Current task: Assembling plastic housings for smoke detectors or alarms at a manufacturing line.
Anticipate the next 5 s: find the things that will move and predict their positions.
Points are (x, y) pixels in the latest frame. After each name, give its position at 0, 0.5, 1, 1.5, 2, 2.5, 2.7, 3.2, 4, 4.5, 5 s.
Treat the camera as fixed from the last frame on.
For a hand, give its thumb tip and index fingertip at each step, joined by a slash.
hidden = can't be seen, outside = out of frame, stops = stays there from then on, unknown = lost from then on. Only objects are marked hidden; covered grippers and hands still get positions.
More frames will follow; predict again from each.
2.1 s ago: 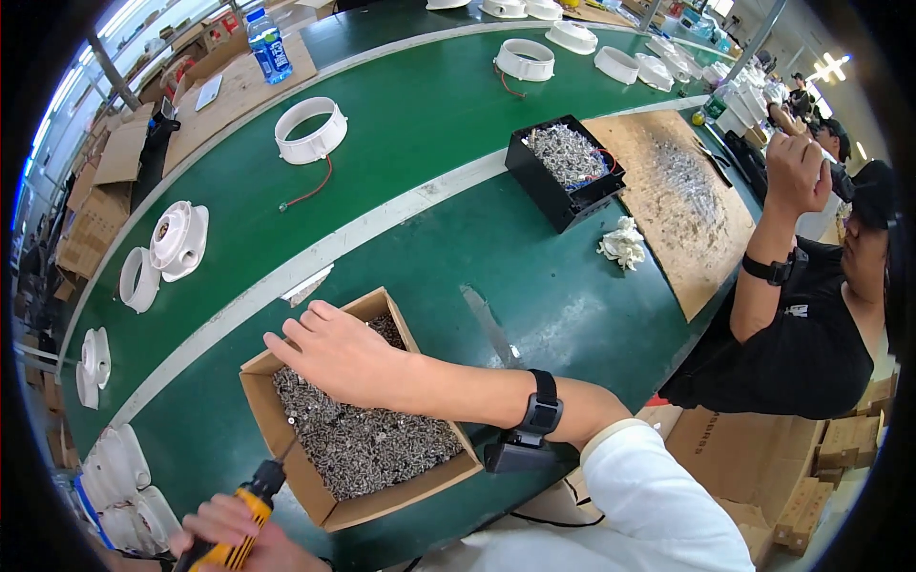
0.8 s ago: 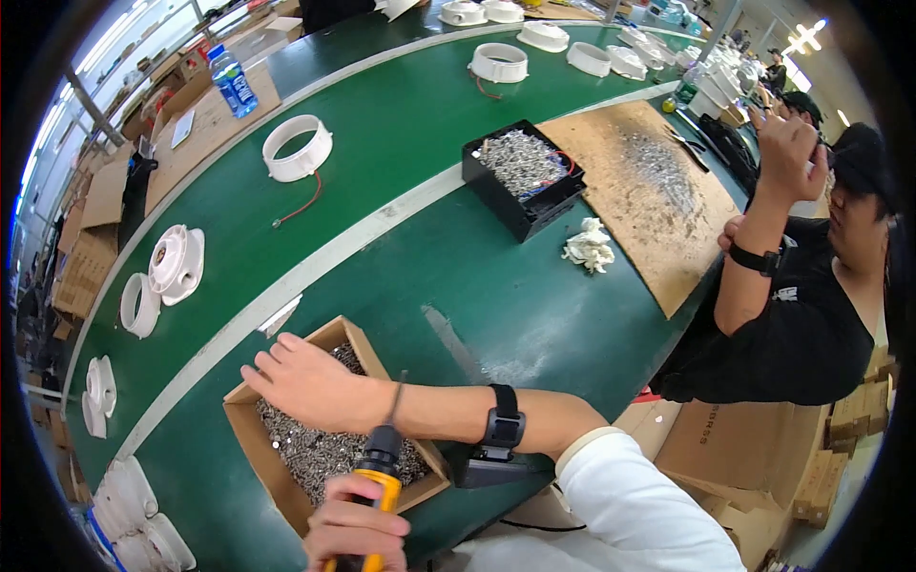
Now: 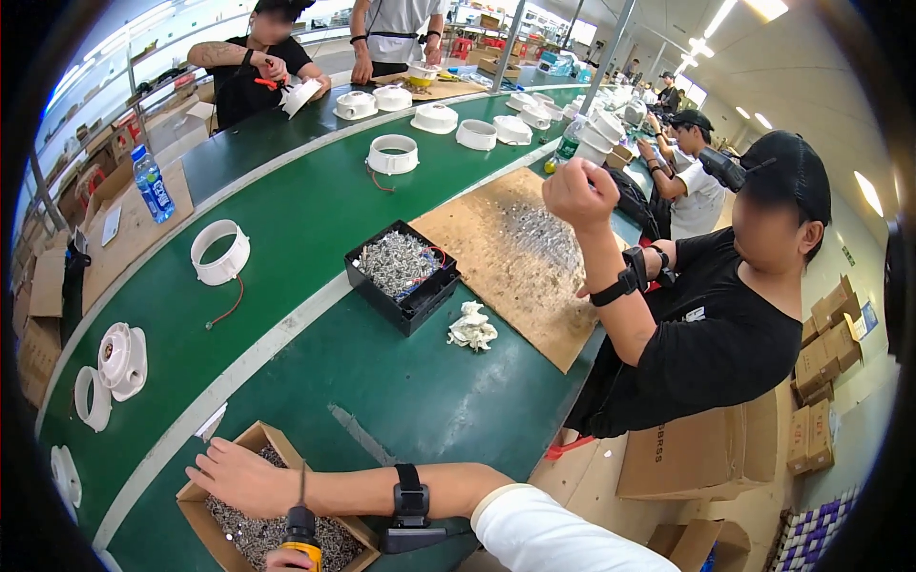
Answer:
yellow electric screwdriver: (301, 543) (298, 551) outside outside outside outside outside hidden hidden hidden hidden
white plastic ring with red wire: (93, 398) (93, 398) (93, 398) (93, 398) (93, 398) (115, 405) (94, 424) (225, 533) (223, 513) (229, 506) (228, 504)
right hand: (228, 491)/(194, 465) (230, 489)/(194, 463) (236, 492)/(202, 465) (242, 487)/(205, 452) (142, 422)/(134, 409) (142, 416)/(145, 414) (144, 417)/(136, 411) (314, 529)/(298, 510) (311, 530)/(304, 527) stops

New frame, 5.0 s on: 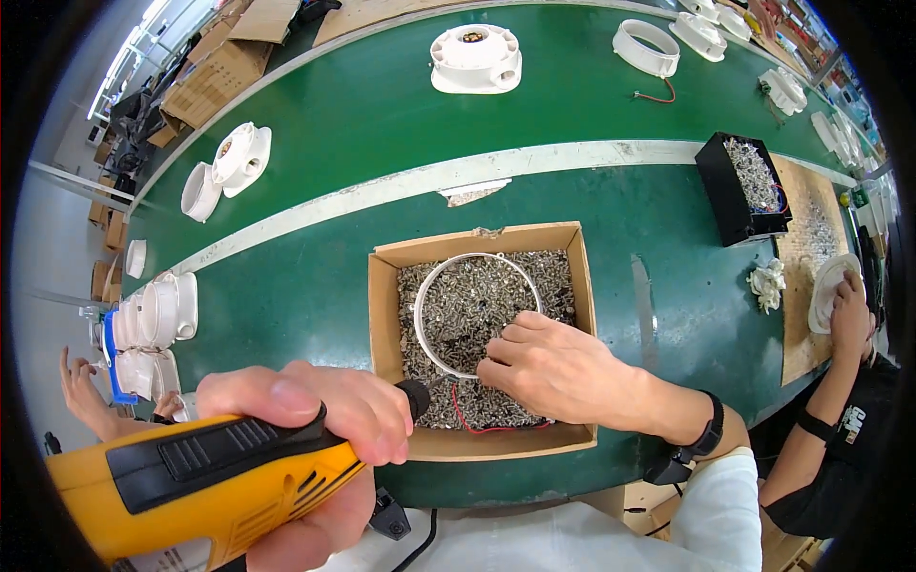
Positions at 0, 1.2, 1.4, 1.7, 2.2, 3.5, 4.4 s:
yellow electric screwdriver: (229, 472) (227, 484) (241, 517) (263, 515) (219, 527) (148, 535) (108, 518)
white plastic ring with red wire: (477, 315) (477, 314) (478, 313) (479, 313) (478, 314) (392, 82) (455, 56)
white plastic ring with red wire: (200, 192) (200, 192) (200, 192) (200, 192) (200, 192) (200, 192) (266, 182)
left hand: outside/(274, 375) outside/(231, 397) outside/(286, 425) outside/(322, 420) outside/(272, 432) (210, 569)/(149, 505) unknown
right hand: (509, 382)/(505, 374) (508, 380)/(506, 372) (509, 381)/(505, 373) (507, 380)/(505, 373) (506, 377)/(507, 372) (361, 83)/(363, 48) (271, 187)/(273, 183)

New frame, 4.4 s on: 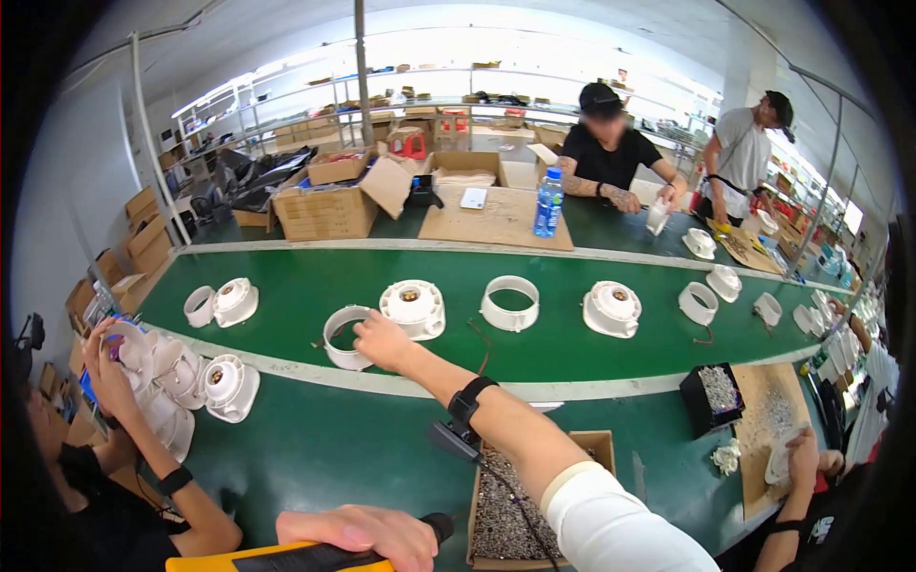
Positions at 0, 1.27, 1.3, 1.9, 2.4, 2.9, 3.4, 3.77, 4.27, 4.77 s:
yellow electric screwdriver: (308, 559) (476, 556) (479, 554) (537, 508) (546, 490) (555, 485) (545, 489) (556, 489) (554, 493) (563, 496)
white plastic ring with red wire: (351, 337) (515, 495) (517, 490) (537, 481) (525, 487) (523, 487) (518, 488) (515, 488) (511, 490) (507, 491)
left hand: outside/(353, 536) outside/(465, 517) outside/(469, 514) (569, 561)/(539, 476) (570, 545)/(536, 461) (580, 536)/(543, 457) (576, 543)/(534, 462) (585, 541)/(545, 463) (574, 540)/(542, 464) (584, 546)/(558, 469)
right hand: (369, 349)/(370, 346) (564, 518)/(573, 508) (563, 518)/(572, 509) (532, 527)/(540, 518) (540, 528)/(538, 522) (540, 527)/(537, 521) unknown

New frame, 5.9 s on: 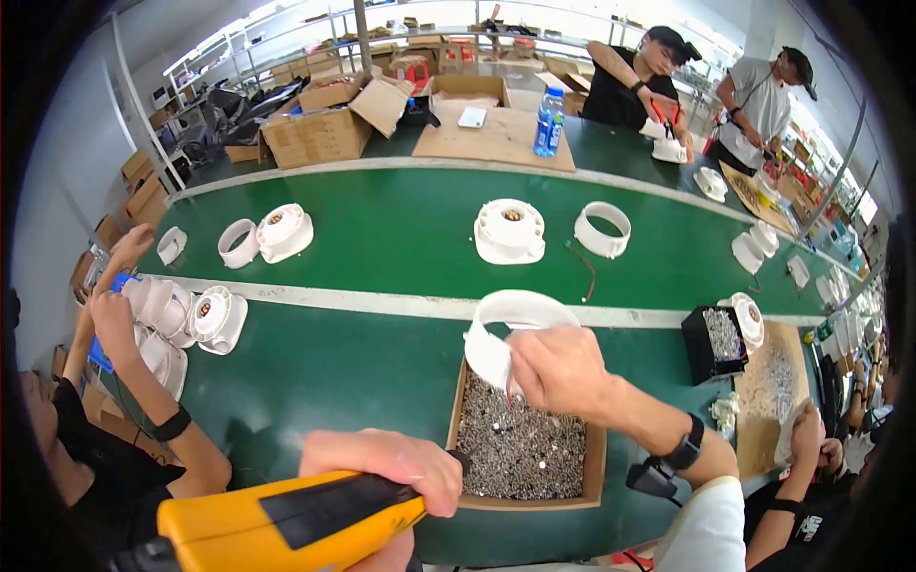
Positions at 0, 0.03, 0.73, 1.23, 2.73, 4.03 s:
yellow electric screwdriver: (301, 518) (298, 523) (284, 506) (390, 472) (473, 441) (459, 442)
white plastic ring with red wire: (518, 337) (517, 325) (446, 216) stops
left hand: outside/(370, 458) outside/(369, 457) (341, 568)/(372, 442) (462, 512)/(454, 413) (365, 438)/(389, 426) (358, 428)/(391, 420)
right hand: (514, 363)/(518, 354) (509, 343)/(511, 333) (505, 246)/(502, 225) (525, 381)/(523, 346) (504, 382)/(509, 350) (513, 382)/(517, 349)

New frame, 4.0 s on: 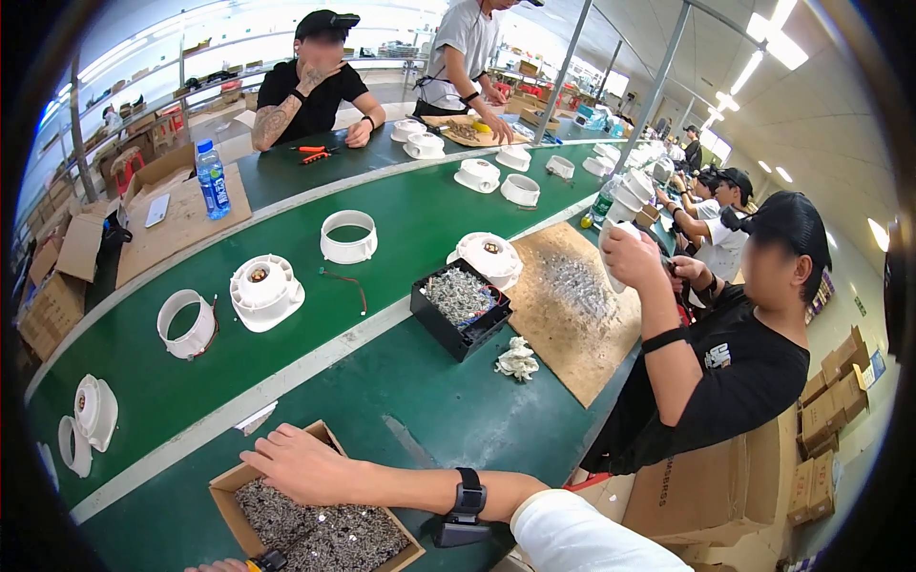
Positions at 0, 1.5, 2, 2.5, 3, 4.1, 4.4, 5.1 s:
yellow electric screwdriver: (263, 563) hidden hidden hidden hidden outside outside outside
white plastic ring with red wire: (74, 446) (74, 446) (114, 430) (200, 447) (298, 483) (320, 510) stops
right hand: (271, 481)/(249, 453) (126, 470)/(116, 455) (109, 463)/(102, 454) (234, 453)/(219, 453) (353, 518)/(328, 505) (359, 545)/(355, 539) stops

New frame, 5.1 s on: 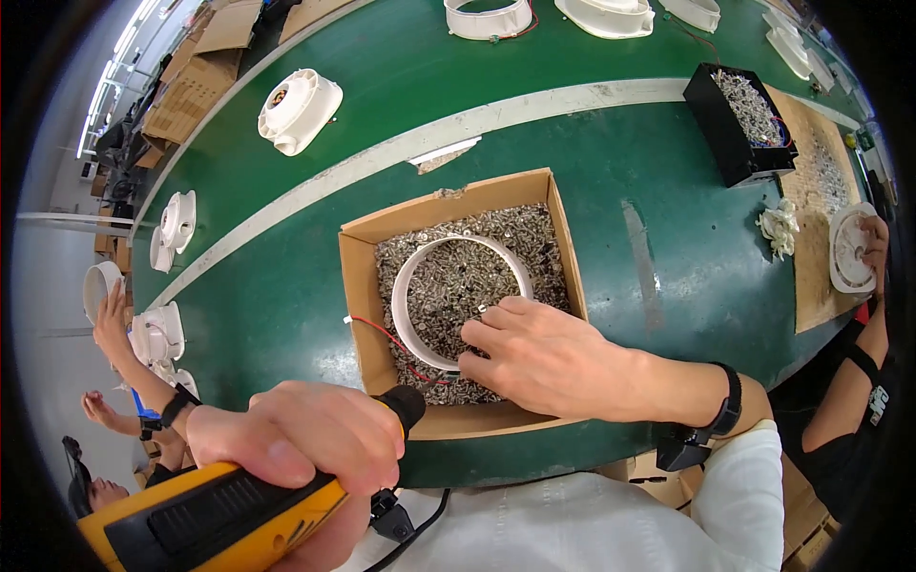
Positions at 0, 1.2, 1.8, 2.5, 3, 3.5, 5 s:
yellow electric screwdriver: (229, 518) (261, 545) (202, 527) (227, 422) (244, 396) (245, 398) (276, 370)
white plastic ring with red wire: (461, 302) (466, 302) (465, 301) (444, 314) (428, 322) (409, 330) (231, 138)
left hand: outside/(261, 445) outside/(282, 465) outside/(173, 467) (209, 456)/(218, 383) (224, 416)/(240, 362) (223, 418)/(240, 364) (246, 380)/(268, 340)
right hand: (494, 377)/(496, 366) (494, 375)/(492, 366) (494, 372)/(493, 360) (495, 379)/(474, 370) (478, 384)/(482, 361) (465, 384)/(460, 360) (255, 144)/(252, 119)

